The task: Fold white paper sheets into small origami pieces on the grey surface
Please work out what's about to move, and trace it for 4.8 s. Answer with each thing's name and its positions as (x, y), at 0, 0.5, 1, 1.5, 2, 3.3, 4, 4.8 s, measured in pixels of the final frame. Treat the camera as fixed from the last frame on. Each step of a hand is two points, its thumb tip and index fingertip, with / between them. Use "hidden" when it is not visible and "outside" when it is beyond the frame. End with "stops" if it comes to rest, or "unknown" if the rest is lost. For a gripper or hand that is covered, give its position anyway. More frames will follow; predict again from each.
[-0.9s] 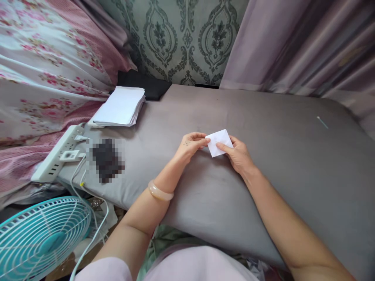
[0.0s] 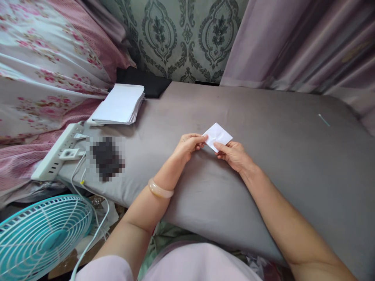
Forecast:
small folded white paper: (217, 137) (216, 136) (215, 136) (211, 129) (217, 135) (216, 148) stops
left hand: (210, 137)/(206, 141) (206, 131)/(205, 137) (205, 130)/(204, 138) (207, 129)/(208, 133) (214, 140)/(214, 137) (211, 156)/(212, 149) (213, 153)/(212, 148) (206, 143)/(206, 145)
right hand: (213, 143)/(214, 144) (216, 139)/(214, 143) (212, 142)/(215, 147) (220, 136)/(220, 136) (223, 138)/(217, 138) (226, 157)/(217, 150) (217, 159)/(214, 149) (226, 147)/(224, 148)

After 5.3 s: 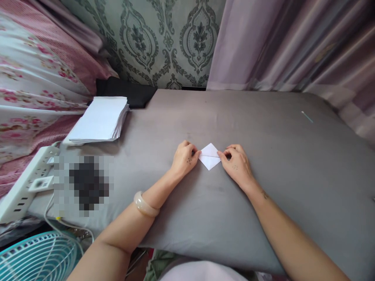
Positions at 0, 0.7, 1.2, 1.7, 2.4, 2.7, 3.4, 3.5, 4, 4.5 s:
small folded white paper: (210, 156) (211, 157) (211, 157) (211, 158) (212, 158) (209, 158) (207, 156) (207, 157) (208, 159) (212, 148)
left hand: (199, 152)/(197, 154) (198, 155)/(212, 151) (201, 156)/(212, 151) (204, 157)/(210, 151) (202, 157)/(211, 151) (200, 154)/(209, 149) (199, 154)/(197, 153) (198, 154)/(197, 154) (204, 150)/(202, 142) (210, 158)/(205, 151)
right hand: (219, 152)/(222, 157) (224, 153)/(223, 156) (221, 153)/(221, 157) (220, 153)/(221, 158) (228, 150)/(225, 149) (216, 160)/(208, 156) (210, 158)/(208, 161) (211, 157)/(209, 159) (213, 156)/(218, 141) (214, 156)/(213, 153)

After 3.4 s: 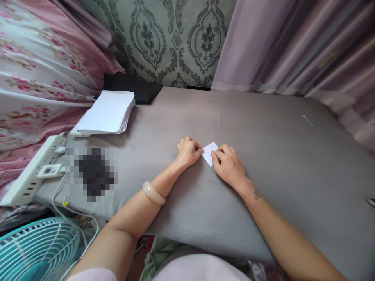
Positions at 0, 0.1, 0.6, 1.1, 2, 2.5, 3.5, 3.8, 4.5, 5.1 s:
small folded white paper: (210, 153) (210, 154) (212, 155) (216, 144) (212, 152) (212, 150) (213, 150) (212, 149) (209, 150) (214, 150)
left hand: (202, 150)/(201, 150) (202, 150)/(201, 151) (209, 146)/(207, 138) (215, 153)/(210, 147) (206, 156)/(207, 157) (203, 152)/(202, 155) (202, 153)/(211, 150) (207, 156)/(212, 154) (197, 163)/(199, 165) (207, 153)/(205, 153)
right hand: (213, 155)/(211, 157) (214, 153)/(212, 156) (217, 153)/(221, 138) (218, 151)/(217, 149) (220, 159)/(215, 156) (221, 151)/(221, 155) (224, 151)/(224, 152) (218, 157)/(211, 150) (208, 159)/(208, 147) (212, 153)/(214, 142)

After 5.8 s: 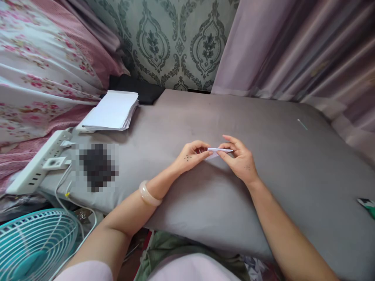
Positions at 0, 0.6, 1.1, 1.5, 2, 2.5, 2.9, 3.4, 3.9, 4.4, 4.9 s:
small folded white paper: (217, 151) (214, 144) (218, 147) (218, 153) (216, 161) (216, 148) (212, 153) (211, 159) (213, 150) (216, 154) (220, 156)
left hand: (214, 153)/(211, 150) (210, 147)/(208, 148) (213, 149)/(213, 149) (215, 153)/(217, 156) (214, 160)/(209, 160) (215, 152)/(208, 147) (215, 150)/(215, 149) (214, 154)/(210, 155) (213, 151)/(209, 150) (217, 161)/(213, 158) (223, 164)/(214, 167)
right hand: (219, 151)/(224, 137) (220, 148)/(220, 147) (221, 148)/(219, 148) (221, 156)/(216, 155) (222, 156)/(220, 162) (220, 152)/(223, 149) (215, 154)/(218, 146) (215, 153)/(212, 156) (218, 151)/(213, 152) (220, 150)/(216, 154) (224, 149)/(220, 153)

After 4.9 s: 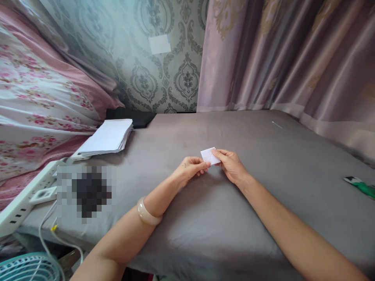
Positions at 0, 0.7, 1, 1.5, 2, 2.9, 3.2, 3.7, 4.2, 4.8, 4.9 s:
small folded white paper: (210, 157) (207, 161) (206, 160) (205, 162) (205, 161) (205, 162) (205, 161) (205, 162) (205, 160) (203, 148) (202, 150)
left hand: (214, 163)/(207, 169) (206, 157)/(203, 161) (203, 157)/(201, 156) (199, 159)/(203, 159) (202, 164)/(203, 163) (199, 158)/(197, 161) (199, 158)/(196, 161) (202, 160)/(199, 160) (205, 156)/(200, 154) stops
right hand: (212, 150)/(210, 156) (209, 156)/(206, 158) (208, 159)/(208, 162) (211, 159)/(211, 158) (214, 166)/(207, 163) (210, 158)/(213, 162) (209, 158)/(213, 161) (210, 158)/(209, 158) (207, 157)/(206, 152) (206, 152)/(208, 154) (204, 153)/(205, 150)

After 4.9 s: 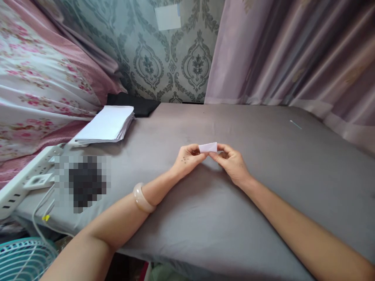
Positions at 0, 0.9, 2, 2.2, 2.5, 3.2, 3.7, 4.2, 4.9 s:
small folded white paper: (208, 148) (207, 158) (207, 157) (207, 158) (207, 158) (207, 159) (209, 154) (212, 155) (211, 152)
left hand: (209, 153)/(208, 154) (203, 162)/(203, 164) (201, 157)/(198, 160) (201, 158)/(200, 159) (201, 158)/(200, 160) (203, 161)/(202, 159) (211, 156)/(207, 157) (216, 162)/(210, 163) (212, 157)/(210, 156)
right hand: (210, 152)/(212, 149) (212, 162)/(209, 162) (211, 157)/(217, 161) (212, 157)/(211, 155) (212, 158)/(209, 157) (210, 160)/(211, 160) (223, 146)/(219, 146) (213, 156)/(212, 159) (213, 158)/(212, 165)

